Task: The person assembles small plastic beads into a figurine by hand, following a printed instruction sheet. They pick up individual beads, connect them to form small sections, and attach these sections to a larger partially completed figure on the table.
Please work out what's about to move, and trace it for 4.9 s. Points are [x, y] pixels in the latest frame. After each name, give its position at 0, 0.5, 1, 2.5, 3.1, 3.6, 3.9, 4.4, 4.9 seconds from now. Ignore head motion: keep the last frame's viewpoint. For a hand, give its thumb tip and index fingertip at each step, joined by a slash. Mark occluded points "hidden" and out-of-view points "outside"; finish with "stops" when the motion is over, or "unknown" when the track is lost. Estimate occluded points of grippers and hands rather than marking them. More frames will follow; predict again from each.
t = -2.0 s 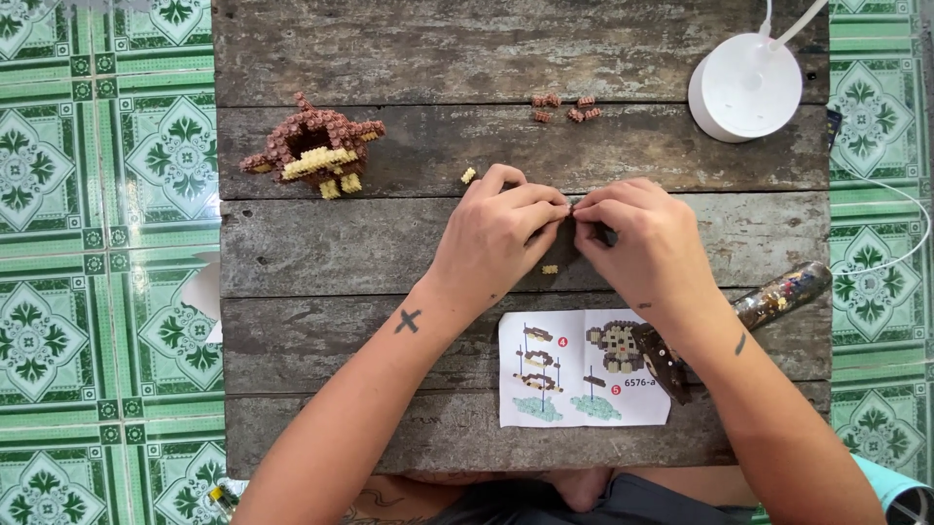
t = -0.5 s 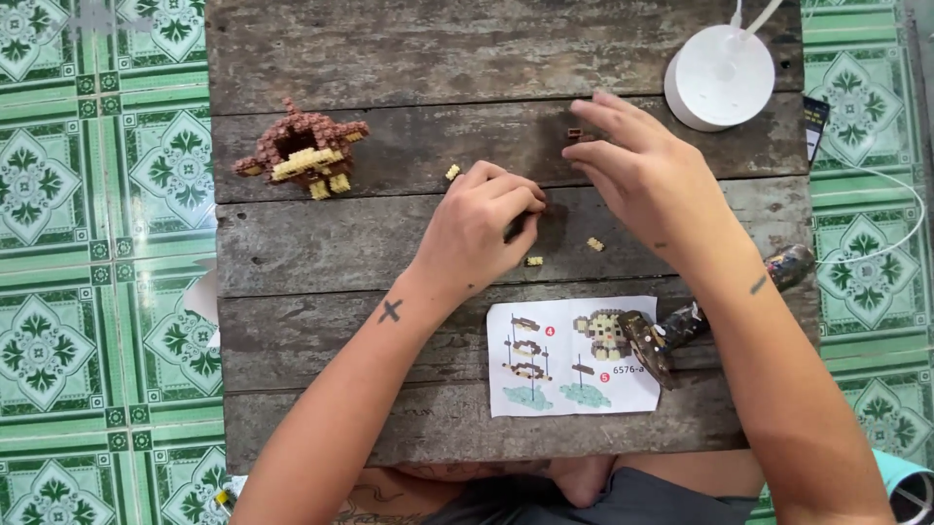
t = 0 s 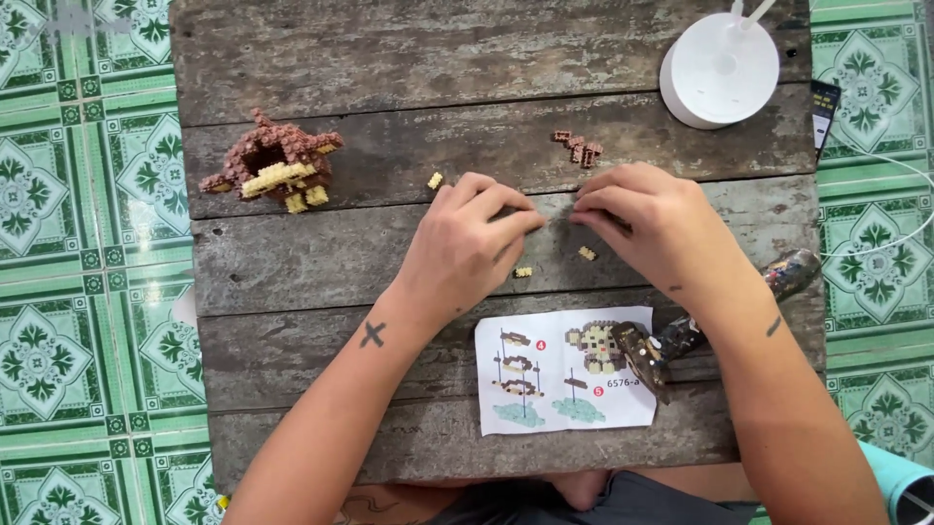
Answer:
left hand: [526, 229]/[537, 222] [528, 220]/[538, 218] [524, 222]/[533, 225] [522, 222]/[532, 215] [523, 223]/[542, 219] [524, 222]/[543, 218] [526, 221]/[542, 219] [524, 223]/[545, 218] [522, 219]/[540, 189]
right hand: [577, 220]/[581, 214] [571, 226]/[575, 222] [563, 221]/[568, 228] [582, 170]/[576, 177] [586, 206]/[590, 209] [577, 226]/[578, 226] stops

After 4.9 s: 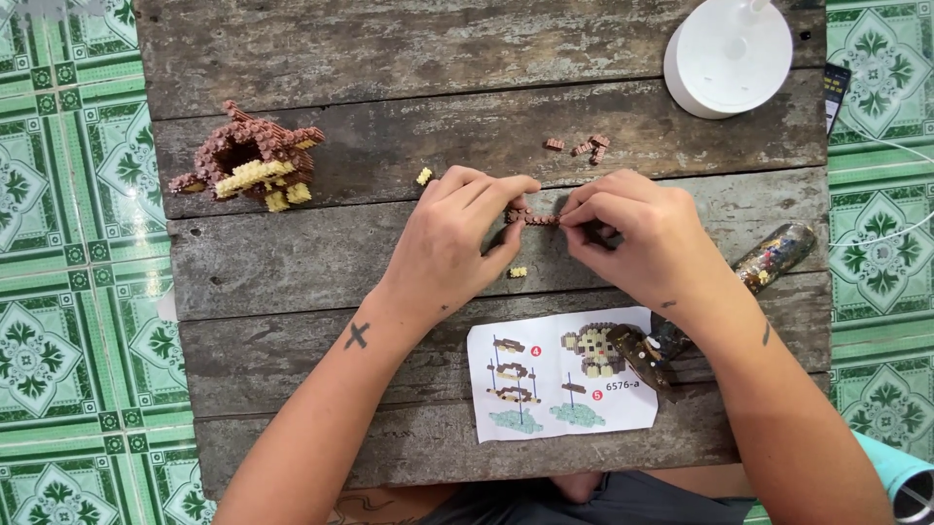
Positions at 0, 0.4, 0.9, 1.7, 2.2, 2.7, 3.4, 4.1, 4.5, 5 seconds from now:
small brown brick section: [531, 219] [525, 218] [535, 209] [529, 197] [530, 201] [530, 202] [528, 203] [530, 225] hidden hidden
left hand: [514, 219]/[533, 187] [511, 221]/[530, 190] [519, 219]/[527, 203] [524, 205]/[533, 160] [527, 215]/[531, 164] [526, 220]/[528, 173] [524, 219]/[526, 177] [522, 228]/[517, 231] [521, 238]/[517, 238] [516, 235]/[514, 240]
right hand: [570, 223]/[571, 225] [561, 236]/[563, 230] [579, 169]/[579, 166] [566, 223]/[563, 207] [568, 216]/[564, 202] [563, 216]/[559, 204] [561, 216]/[560, 201] [579, 156]/[554, 139] [566, 169]/[559, 169] [571, 198]/[560, 194]

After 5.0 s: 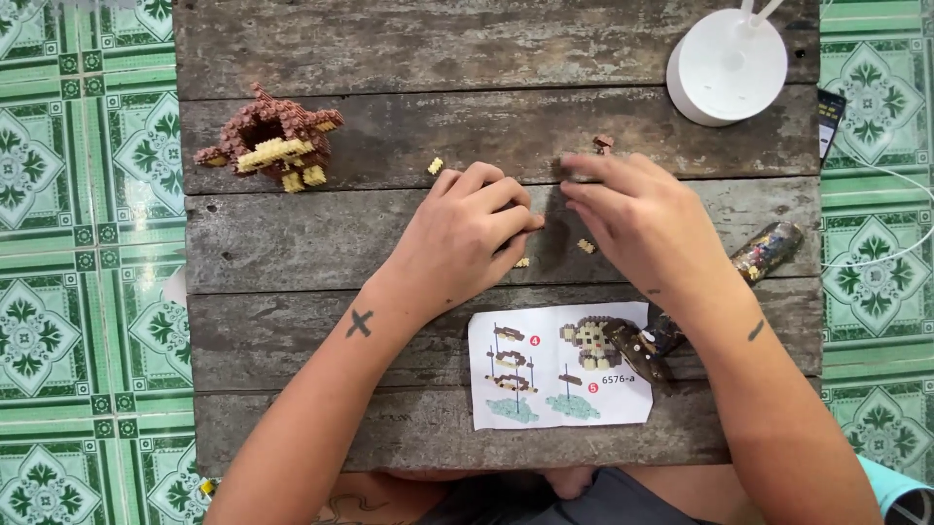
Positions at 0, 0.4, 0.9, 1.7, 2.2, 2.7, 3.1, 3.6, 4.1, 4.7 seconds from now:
left hand: [522, 229]/[520, 234] [525, 223]/[526, 227] [525, 220]/[532, 219] [526, 223]/[526, 221] [525, 222]/[527, 222] [525, 222]/[526, 220] [524, 222]/[528, 220] [519, 220]/[525, 218] [518, 217]/[524, 208] [537, 238]/[537, 216]
right hand: [576, 196]/[566, 191] [570, 216]/[571, 218] [570, 215]/[561, 214] [560, 222]/[561, 222] [560, 220]/[561, 222] [553, 223]/[559, 227] [551, 222]/[556, 227] [558, 221]/[568, 230] [570, 226]/[580, 234] [605, 169]/[608, 129]

